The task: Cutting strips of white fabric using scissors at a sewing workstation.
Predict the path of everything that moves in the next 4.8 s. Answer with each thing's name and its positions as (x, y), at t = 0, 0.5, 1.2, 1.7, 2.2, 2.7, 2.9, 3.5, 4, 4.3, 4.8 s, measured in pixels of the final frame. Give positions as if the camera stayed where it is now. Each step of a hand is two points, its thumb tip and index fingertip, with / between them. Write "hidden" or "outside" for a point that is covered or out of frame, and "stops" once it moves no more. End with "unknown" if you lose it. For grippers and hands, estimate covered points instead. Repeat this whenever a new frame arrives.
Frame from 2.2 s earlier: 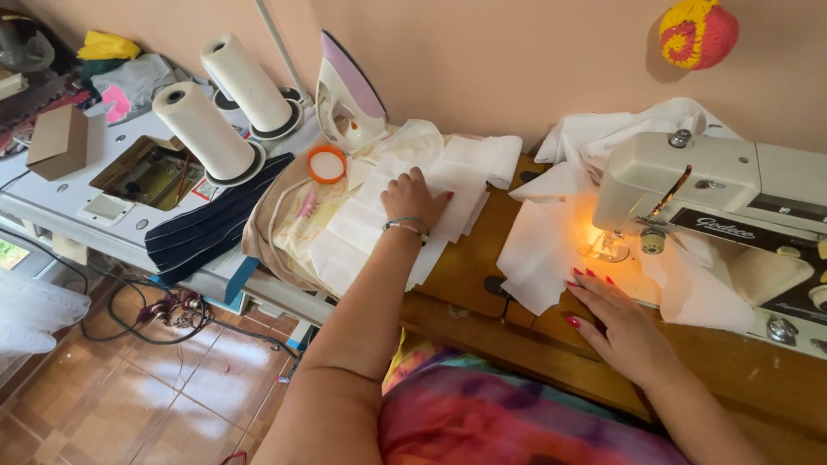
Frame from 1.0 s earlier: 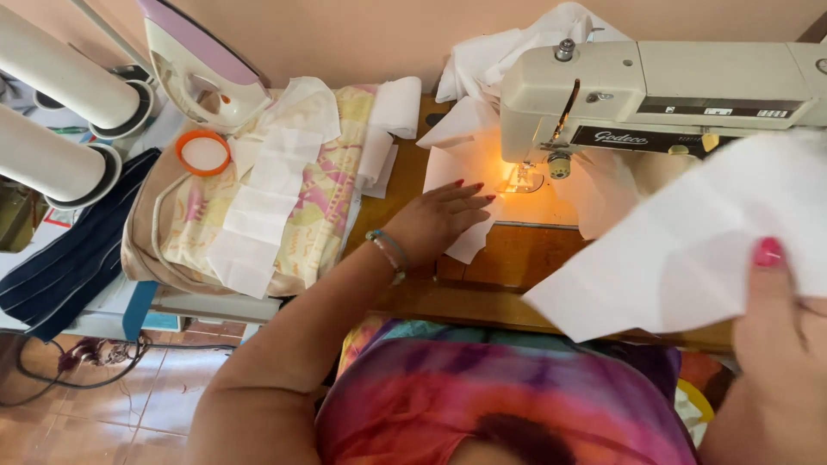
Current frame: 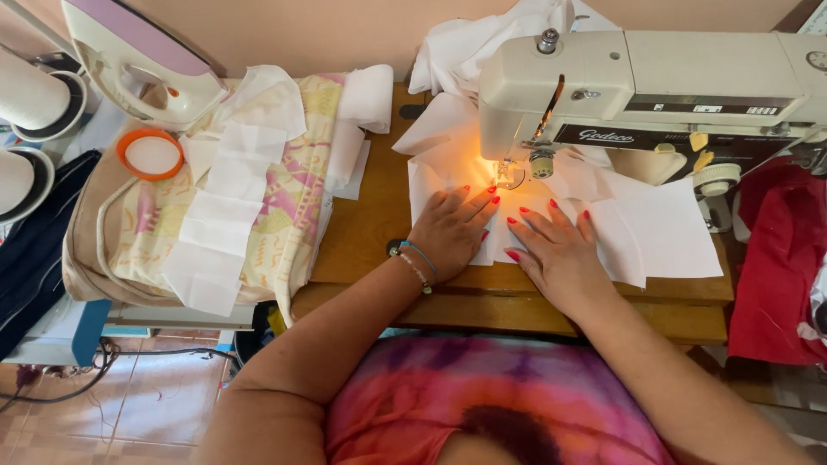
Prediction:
white fabric strip: (607, 235) (624, 254) (621, 238) (613, 220) (607, 215) (601, 214) (599, 211) (594, 207) (574, 190) (564, 216) (557, 199)
left hand: (483, 233)/(497, 203) (480, 228)/(488, 200) (485, 227)/(492, 197) (487, 219)/(492, 189) (487, 214)/(491, 185) (482, 221)/(490, 202) (479, 222)/(484, 198) (485, 222)/(487, 190) (489, 211)/(490, 179) (482, 201)/(490, 173) (481, 191)/(484, 162)
right hand: (514, 255)/(512, 226) (502, 234)/(504, 209) (504, 228)/(507, 202) (503, 221)/(507, 196) (501, 213)/(506, 191) (524, 223)/(512, 206) (528, 221)/(517, 204) (521, 216)/(526, 192) (517, 214)/(536, 183) (539, 204)/(556, 179) (668, 185)/(672, 160)

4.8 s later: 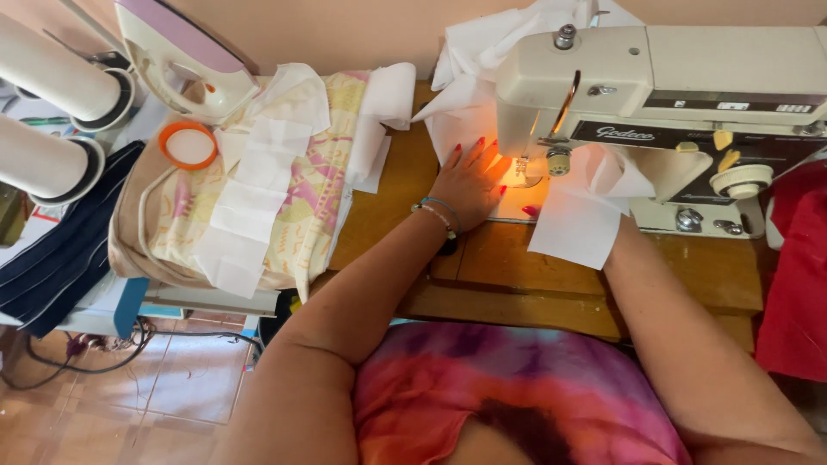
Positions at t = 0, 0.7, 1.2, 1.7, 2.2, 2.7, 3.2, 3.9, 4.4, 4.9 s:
white fabric strip: (581, 200) (574, 215) (555, 209) (594, 185) stops
creased white fabric strip: (252, 204) (252, 204) (262, 162) (425, 224) (462, 226) (462, 217) (458, 212) (461, 202) (461, 192) (457, 190)
left hand: (503, 190)/(508, 162) (394, 157)/(400, 130) (271, 149)/(256, 148) (505, 214)/(498, 200) (497, 230)/(506, 208) (510, 224)/(509, 196) (507, 219)/(517, 202) (512, 209)/(516, 195) (507, 207)/(510, 195) (499, 214)/(502, 195)
right hand: (702, 189)/(708, 163) (582, 257)/(577, 227) (540, 257)/(528, 251) (569, 220)/(582, 230) (539, 231)/(522, 224) (535, 226)/(534, 203) (537, 226)/(540, 201) (529, 221)/(526, 199) (527, 216)/(528, 196) (525, 224)/(528, 203)

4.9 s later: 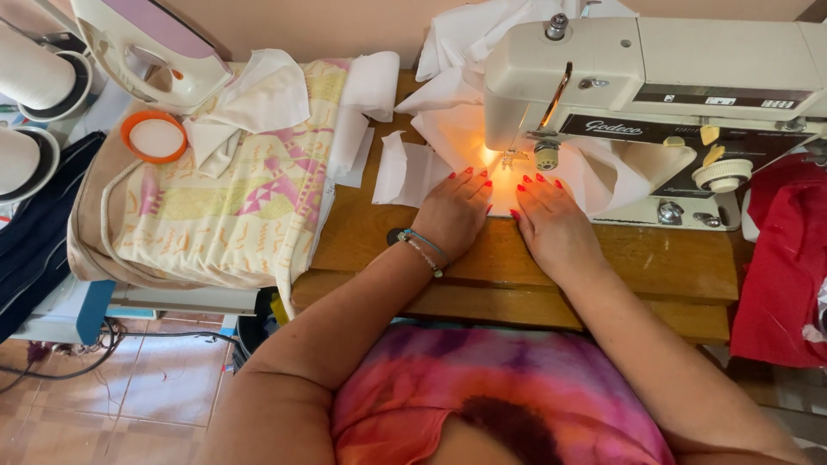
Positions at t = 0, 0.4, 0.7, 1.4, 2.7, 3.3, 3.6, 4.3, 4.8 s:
creased white fabric strip: (446, 178) (446, 174) (445, 164) (452, 150) (471, 141) (466, 136) (476, 142) (483, 142) (481, 153)
left hand: (487, 203)/(490, 183) (489, 203)/(490, 179) (490, 198)/(490, 171) (489, 188)/(484, 162) (483, 198)/(482, 171) (479, 188)/(478, 161) (479, 189)/(480, 163) (480, 191)/(475, 160) (481, 189)/(463, 183)
right hand: (514, 213)/(517, 191) (513, 214)/(521, 185) (511, 213)/(527, 178) (509, 209)/(529, 167) (520, 211)/(528, 175) (534, 198)/(536, 196) (536, 194)/(544, 204) (545, 199)/(555, 206) (541, 195)/(550, 204)

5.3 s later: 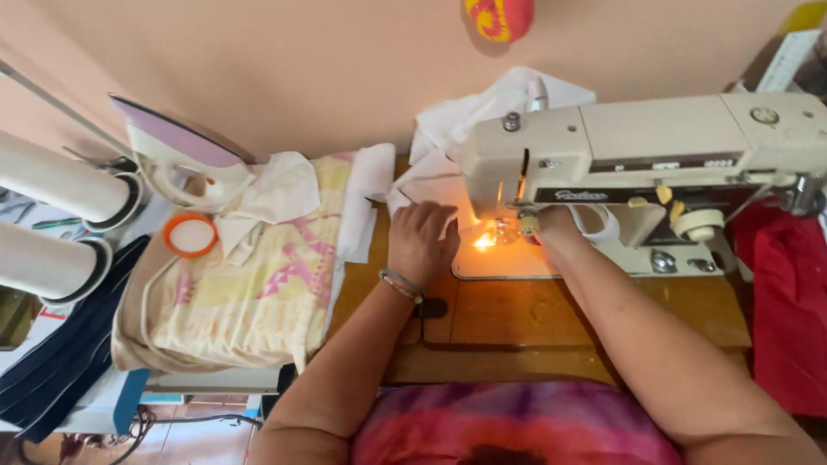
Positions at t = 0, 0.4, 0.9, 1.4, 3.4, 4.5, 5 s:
creased white fabric strip: (446, 207) (440, 211) (438, 247) (494, 292) (464, 361) stops
bunch of white fabric strips: (472, 123) (487, 110) (472, 121) (403, 247) (448, 270) (455, 272) (451, 299)
black-handled scissors: hidden hidden hidden hidden hidden (478, 307) (543, 258)
left hand: (453, 223)/(455, 208) (464, 145)/(432, 112) (437, 155)/(431, 128) (431, 339)/(436, 315) (468, 385)/(463, 315) (383, 347)/(375, 334) (370, 336)/(374, 311)
right hand: (519, 200)/(512, 207) (518, 161)/(513, 166) (527, 200)/(530, 203) (538, 218)/(536, 214) (703, 389)/(670, 323) (473, 344)/(463, 309) (486, 326)/(495, 304)

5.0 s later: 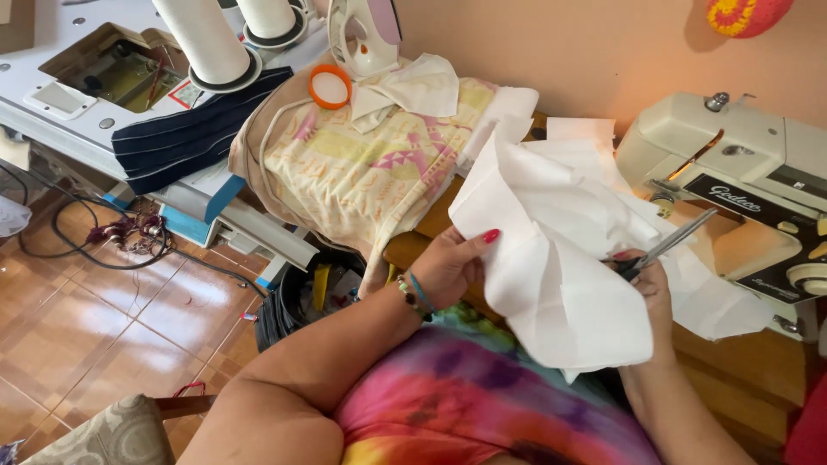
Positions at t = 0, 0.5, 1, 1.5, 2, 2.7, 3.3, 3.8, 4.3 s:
bunch of white fabric strips: (562, 245) (549, 261) (578, 261) (586, 253) (539, 236) (530, 235) (540, 239) (549, 243) (539, 249)
black-handled scissors: (650, 254) (640, 290) (542, 360) (535, 344) (599, 273) (594, 265) (571, 366) (539, 358) (537, 347)
left hand: (493, 235)/(498, 219) (454, 263)/(471, 234) (461, 279)/(509, 234) (474, 288)/(523, 253) (323, 265)/(330, 255) (436, 297)/(458, 326) (454, 287)/(470, 273) (464, 286)/(488, 241) (458, 310)/(507, 259)
right hand: (591, 279)/(610, 264) (646, 330)/(650, 291) (579, 395)/(516, 405) (539, 379)/(519, 380) (580, 309)/(554, 280) (563, 294)/(551, 265) (569, 421)/(553, 375) (544, 385)/(525, 383) (532, 388)/(522, 374)

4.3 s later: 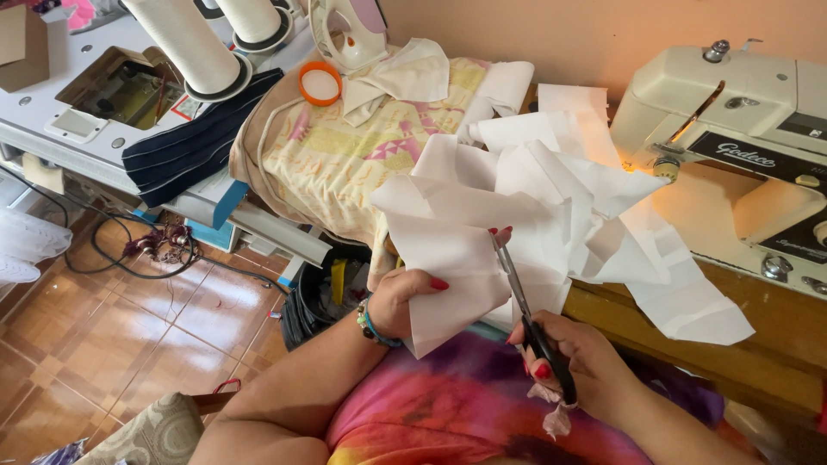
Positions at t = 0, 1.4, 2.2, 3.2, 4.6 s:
bunch of white fabric strips: (517, 220) (498, 226) (504, 218) (502, 206) (509, 192)
black-handled scissors: (527, 320) (534, 350) (600, 295) (535, 249) (530, 319)
left hand: (437, 287)/(487, 233) (404, 289)/(425, 283) (421, 248)/(431, 215) (403, 271)/(393, 204) (448, 283)/(482, 241)
right hand: (522, 361)/(514, 348) (521, 403)/(509, 372) (577, 345)/(562, 311) (543, 260)/(521, 278) (543, 356)/(510, 328)

